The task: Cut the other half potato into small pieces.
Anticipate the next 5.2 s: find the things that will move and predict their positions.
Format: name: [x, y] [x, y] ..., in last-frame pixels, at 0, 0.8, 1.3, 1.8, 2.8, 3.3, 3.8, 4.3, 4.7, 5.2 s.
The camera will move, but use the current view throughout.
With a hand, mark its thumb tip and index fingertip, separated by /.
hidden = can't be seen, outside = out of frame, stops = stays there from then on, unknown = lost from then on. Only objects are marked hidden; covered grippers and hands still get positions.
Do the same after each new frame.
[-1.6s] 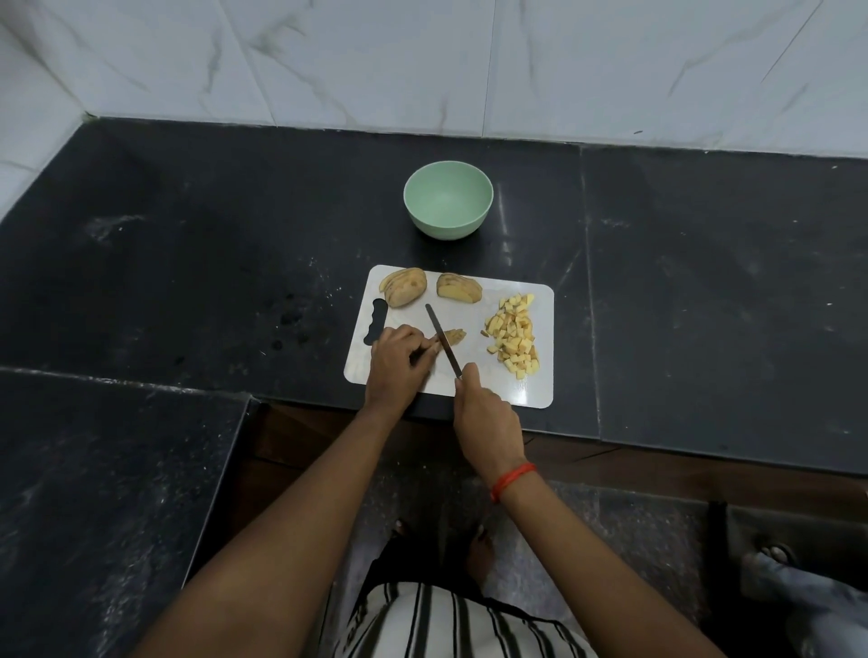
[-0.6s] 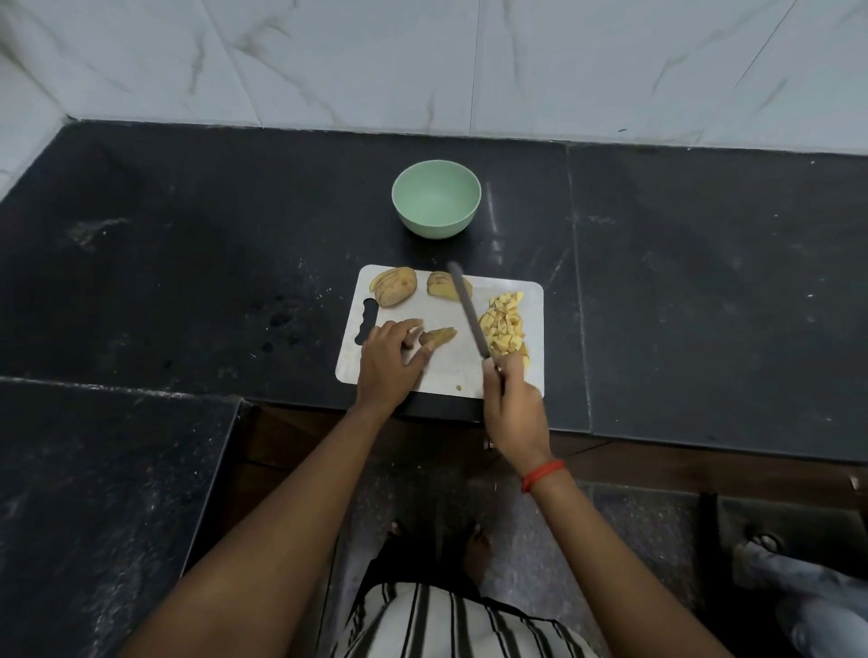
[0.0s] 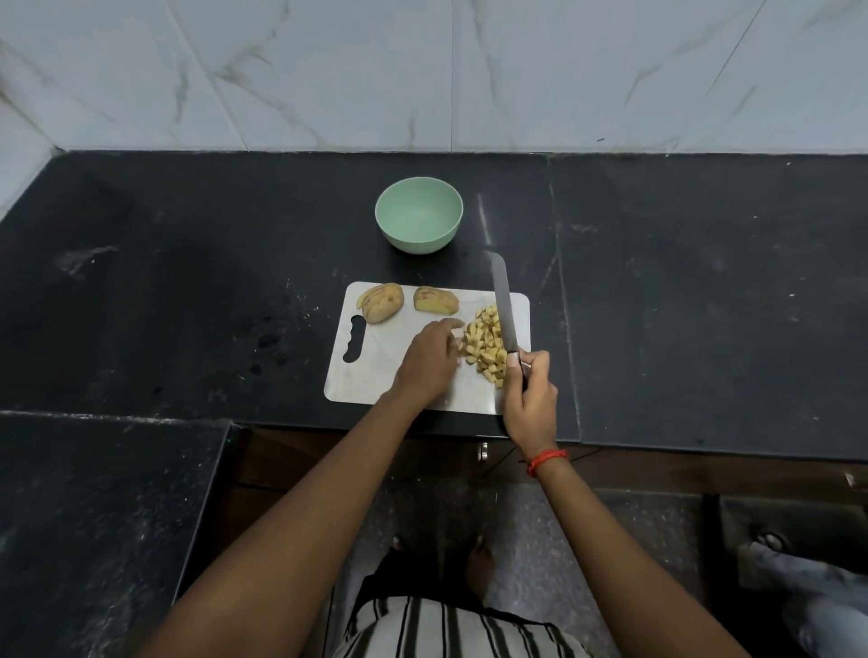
kitchen knife: [507, 323] [507, 321] [506, 323] [507, 322] [508, 323] [505, 322] [505, 323] [465, 338] [439, 346] [435, 346]
potato slice: [434, 305] [440, 307] [440, 307] [439, 307] [422, 347] [424, 371] [429, 366] [437, 354] stops
left hand: [452, 339]/[461, 324] [429, 316]/[434, 295] [432, 320]/[432, 295] [436, 313]/[434, 293] [436, 342]/[426, 340] [431, 353]/[421, 342] [429, 385]/[431, 343] [437, 367]/[429, 350] [438, 367]/[431, 361] [434, 366]/[429, 368]
right hand: [513, 360]/[516, 371] [513, 360]/[517, 371] [512, 360]/[515, 370] [512, 361]/[516, 371] [513, 360]/[516, 370] [510, 358]/[515, 370] [510, 359]/[515, 370] [475, 373]/[484, 375] [450, 370]/[453, 357] [453, 378]/[447, 361]

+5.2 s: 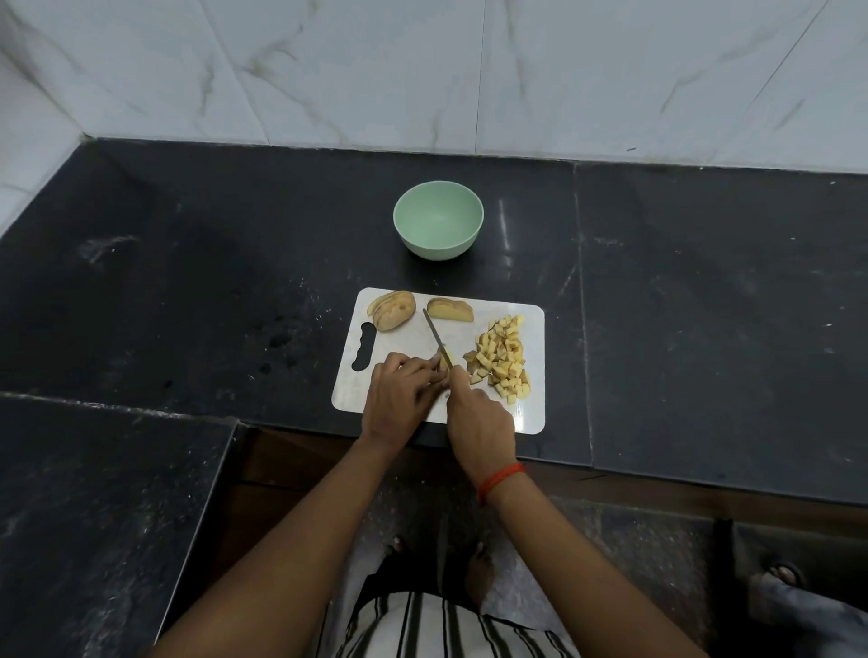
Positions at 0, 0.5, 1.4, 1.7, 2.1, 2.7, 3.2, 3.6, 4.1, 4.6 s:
kitchen knife: [446, 357] [476, 423] [476, 355] [466, 360] [455, 368] [446, 360] [464, 406] [436, 359] [441, 366] [452, 393]
left hand: [445, 378]/[439, 379] [445, 378]/[438, 378] [447, 373]/[440, 358] [437, 371]/[421, 345] [434, 364]/[422, 349] [430, 361]/[422, 351] [432, 363]/[420, 354] [426, 366]/[417, 352] stops
right hand: [463, 391]/[458, 373] [499, 479]/[497, 466] [489, 386]/[493, 395] [479, 385]/[485, 394] [465, 398]/[470, 388] [458, 398]/[464, 389] [476, 452]/[479, 451] [445, 392]/[450, 375] [456, 410]/[454, 386] [458, 428]/[465, 438]

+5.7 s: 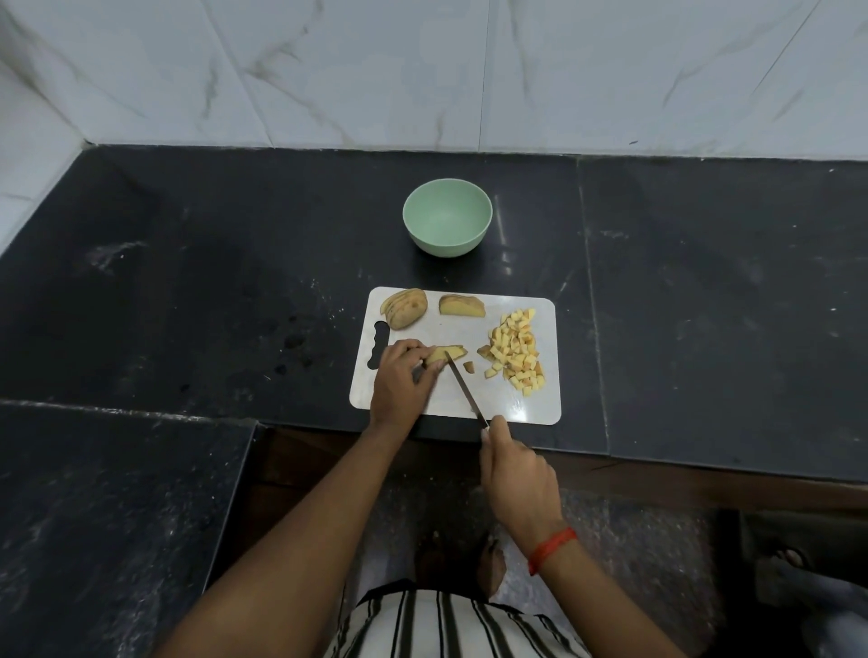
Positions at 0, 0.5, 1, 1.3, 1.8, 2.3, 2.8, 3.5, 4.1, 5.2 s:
kitchen knife: [471, 402] [447, 364] [464, 399] [464, 384] [445, 377] [490, 389] [546, 345] stops
potato slice: [445, 354] [446, 354] [446, 355] [443, 354] [446, 355] [445, 355] [467, 354] hidden hidden hidden
potato slice: [461, 309] [461, 309] [461, 309] [461, 309] [461, 309] [461, 309] [461, 309] [466, 311] [458, 320] [432, 358]
left hand: [440, 361]/[430, 351] [434, 363]/[426, 353] [431, 363]/[427, 363] [429, 366]/[421, 358] [428, 365]/[424, 367] [444, 369]/[432, 338] [458, 349]/[468, 336] [457, 314]/[466, 298] [446, 314]/[458, 307] [433, 352]/[432, 344]
right hand: [484, 436]/[491, 442] [459, 391]/[464, 378] [479, 438]/[480, 427] [475, 420]/[482, 426] [456, 411]/[462, 400] [501, 424]/[509, 433] [554, 382]/[558, 393] stops

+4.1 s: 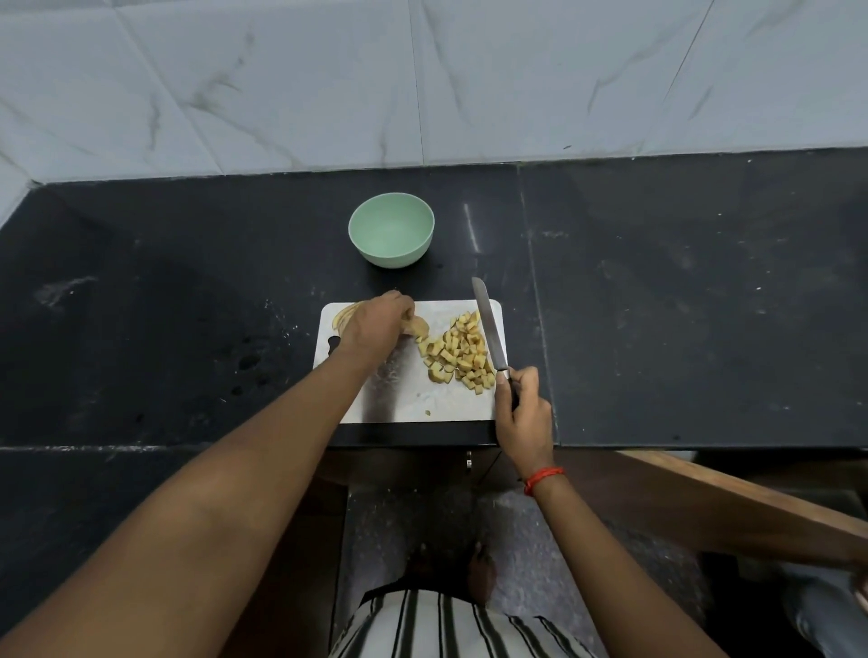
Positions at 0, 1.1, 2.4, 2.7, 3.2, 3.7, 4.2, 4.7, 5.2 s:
kitchen knife: [494, 343] [492, 344] [408, 365] [399, 363] [399, 363] [396, 359] [406, 392] [430, 440] [456, 353]
potato slice: [410, 327] [386, 367] [397, 365] [395, 366] [393, 366] [391, 363] [396, 365] [397, 364] [396, 357]
left hand: [396, 322]/[408, 315] [385, 360]/[384, 353] [393, 388]/[396, 369] [396, 387]/[396, 375] [393, 384]/[394, 378] [392, 382]/[394, 382] [393, 385]/[392, 382] [395, 391]/[392, 374] [410, 353]/[380, 350]
right hand: [502, 378]/[507, 389] [501, 380]/[507, 388] [415, 393]/[421, 394] [406, 390]/[412, 391] [406, 416]/[406, 393] [406, 394]/[407, 372] [428, 443]/[421, 418] [435, 479]/[440, 488] [462, 387]/[465, 388]

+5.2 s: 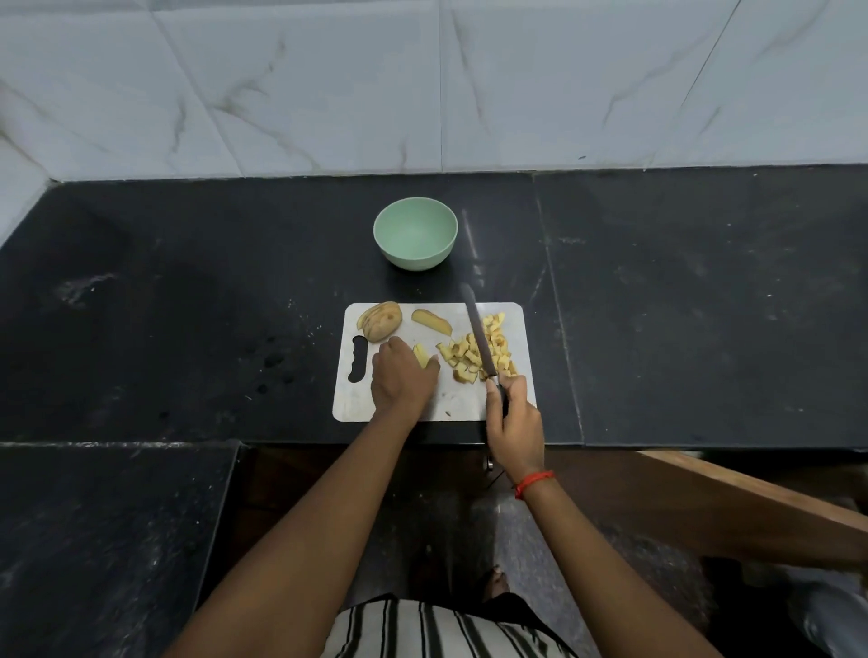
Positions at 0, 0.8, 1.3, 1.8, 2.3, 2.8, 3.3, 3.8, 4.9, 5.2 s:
kitchen knife: [484, 353] [462, 357] [434, 362] [430, 361] [443, 377] [424, 360] [445, 401] [424, 363] [444, 398] [421, 382]
left hand: [435, 353]/[404, 350] [415, 369]/[408, 352] [417, 370]/[408, 356] [418, 366]/[409, 357] [418, 366]/[406, 354] [416, 366]/[407, 355] [415, 365]/[406, 356] [412, 368]/[400, 359] [408, 374]/[392, 360] [404, 372]/[395, 363]
right hand: [491, 385]/[493, 387] [475, 388]/[479, 397] [445, 391]/[450, 395] [445, 397]/[445, 386] [455, 413]/[461, 421] [438, 394]/[441, 388] [460, 445]/[466, 449] [436, 393]/[441, 386] [459, 433]/[466, 437] [434, 416]/[439, 409]

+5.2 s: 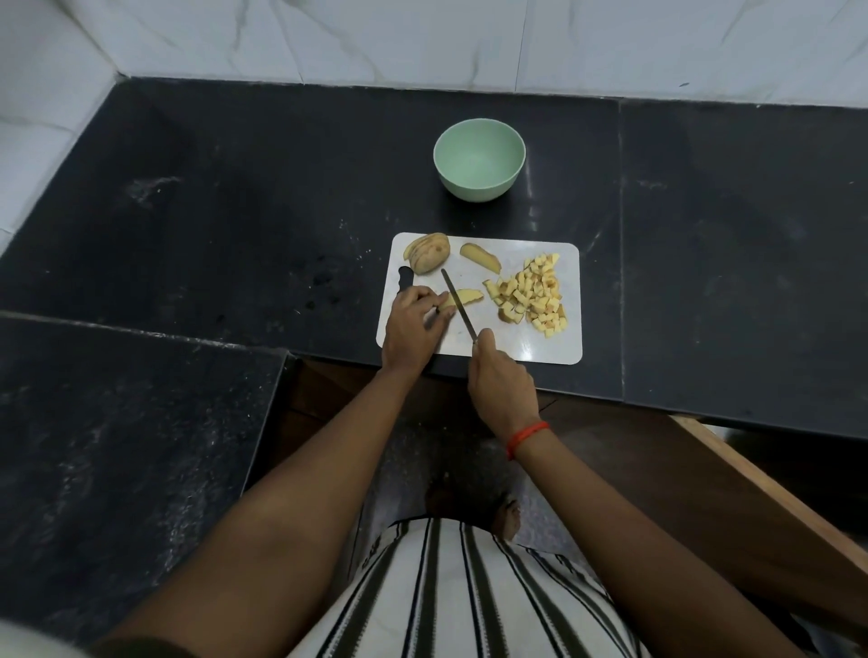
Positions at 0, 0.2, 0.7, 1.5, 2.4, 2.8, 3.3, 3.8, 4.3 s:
kitchen knife: [465, 317] [466, 316] [477, 347] [460, 315] [456, 318] [460, 330] [507, 306] [522, 300] [553, 296]
potato slice: [461, 298] [462, 298] [460, 297] [461, 298] [461, 299] [462, 299] [470, 296] [483, 296] hidden
left hand: [449, 307]/[440, 297] [450, 306]/[442, 297] [446, 305]/[440, 306] [443, 311]/[439, 311] [439, 310]/[434, 312] [439, 309]/[435, 311] [460, 311]/[474, 286] [480, 282]/[486, 268] [467, 310]/[465, 277]
right hand: [474, 353]/[480, 347] [474, 353]/[479, 344] [492, 394]/[493, 381] [473, 354]/[475, 334] [467, 355]/[470, 343] [476, 369]/[473, 355] [524, 342]/[529, 350] [532, 333]/[535, 342] [558, 330]/[558, 342]

